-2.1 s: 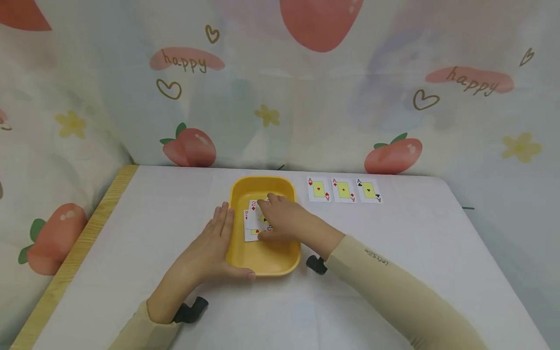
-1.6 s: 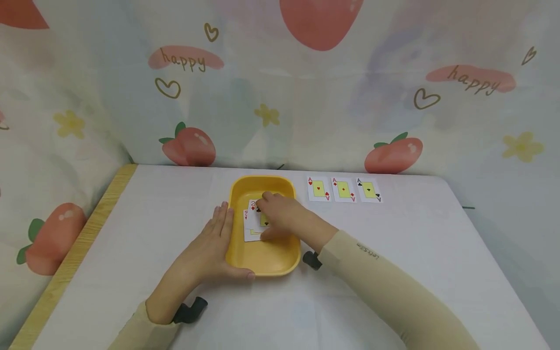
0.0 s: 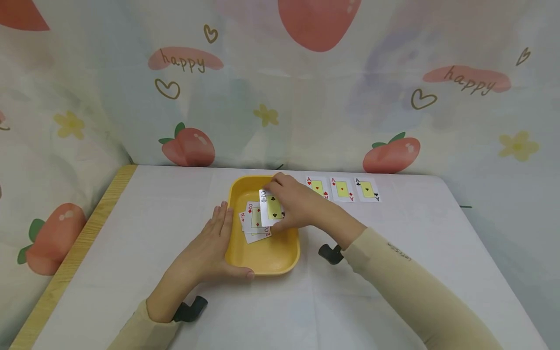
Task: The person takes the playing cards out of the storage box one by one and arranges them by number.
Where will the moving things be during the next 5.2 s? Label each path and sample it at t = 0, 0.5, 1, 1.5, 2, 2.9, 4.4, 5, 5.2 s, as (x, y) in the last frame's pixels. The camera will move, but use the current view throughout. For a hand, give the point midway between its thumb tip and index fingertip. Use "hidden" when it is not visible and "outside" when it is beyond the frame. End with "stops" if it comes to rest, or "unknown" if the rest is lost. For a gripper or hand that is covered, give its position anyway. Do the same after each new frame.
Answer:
two of clubs playing card: (273, 207) (285, 204) (300, 205) (313, 206) (320, 207) (325, 214) stops
right hand: (277, 209) (290, 204) (304, 205) (317, 205) (325, 207) (329, 213) (326, 216) (325, 213) (321, 209)

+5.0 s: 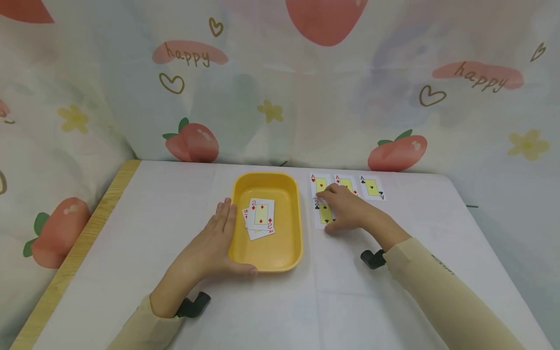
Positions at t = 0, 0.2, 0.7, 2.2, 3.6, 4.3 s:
right hand: (329, 211) (326, 207) (304, 203) (265, 221) (265, 218) (271, 213)

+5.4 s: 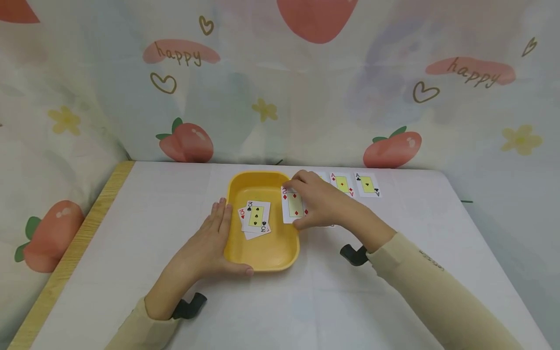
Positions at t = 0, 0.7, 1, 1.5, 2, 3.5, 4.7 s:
two of diamonds playing card: (295, 205) (323, 206) (330, 210) (343, 211) (349, 212) hidden (348, 213)
right hand: (299, 204) (326, 206) (333, 208) (345, 210) (352, 212) (327, 201) (270, 213)

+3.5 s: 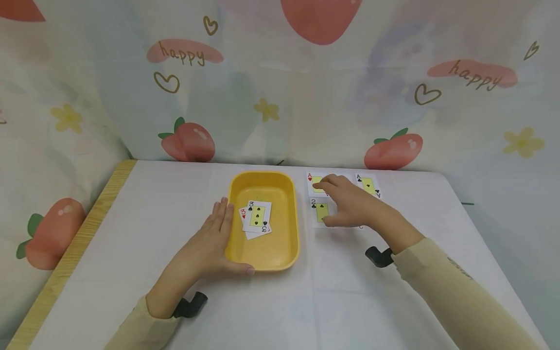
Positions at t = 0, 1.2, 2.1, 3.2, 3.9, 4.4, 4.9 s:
three of spades playing card: (258, 216) (258, 216) (255, 222) (259, 220) (291, 211) (310, 219) (327, 230)
right hand: (328, 202) (271, 213) (266, 223) (271, 220) (303, 212) (323, 219) (338, 230)

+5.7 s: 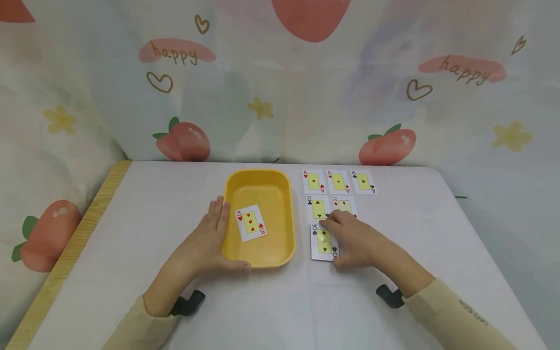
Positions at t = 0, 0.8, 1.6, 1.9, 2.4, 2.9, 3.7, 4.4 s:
three of hearts playing card: (250, 223) (250, 223) (250, 223) (250, 223) (250, 223) (249, 227) (252, 228) (271, 216)
right hand: (335, 241) (332, 239) (292, 217) (275, 220) (262, 224) (259, 228) (263, 228) (282, 213)

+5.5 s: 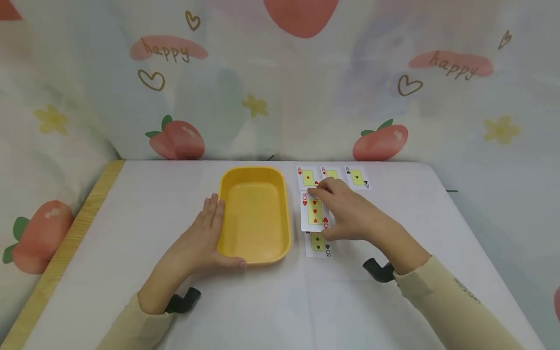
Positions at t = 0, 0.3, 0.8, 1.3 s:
three of hearts playing card: (314, 211) (330, 217) (341, 229) (348, 238)
right hand: (324, 212) (337, 220) (349, 230) (355, 239)

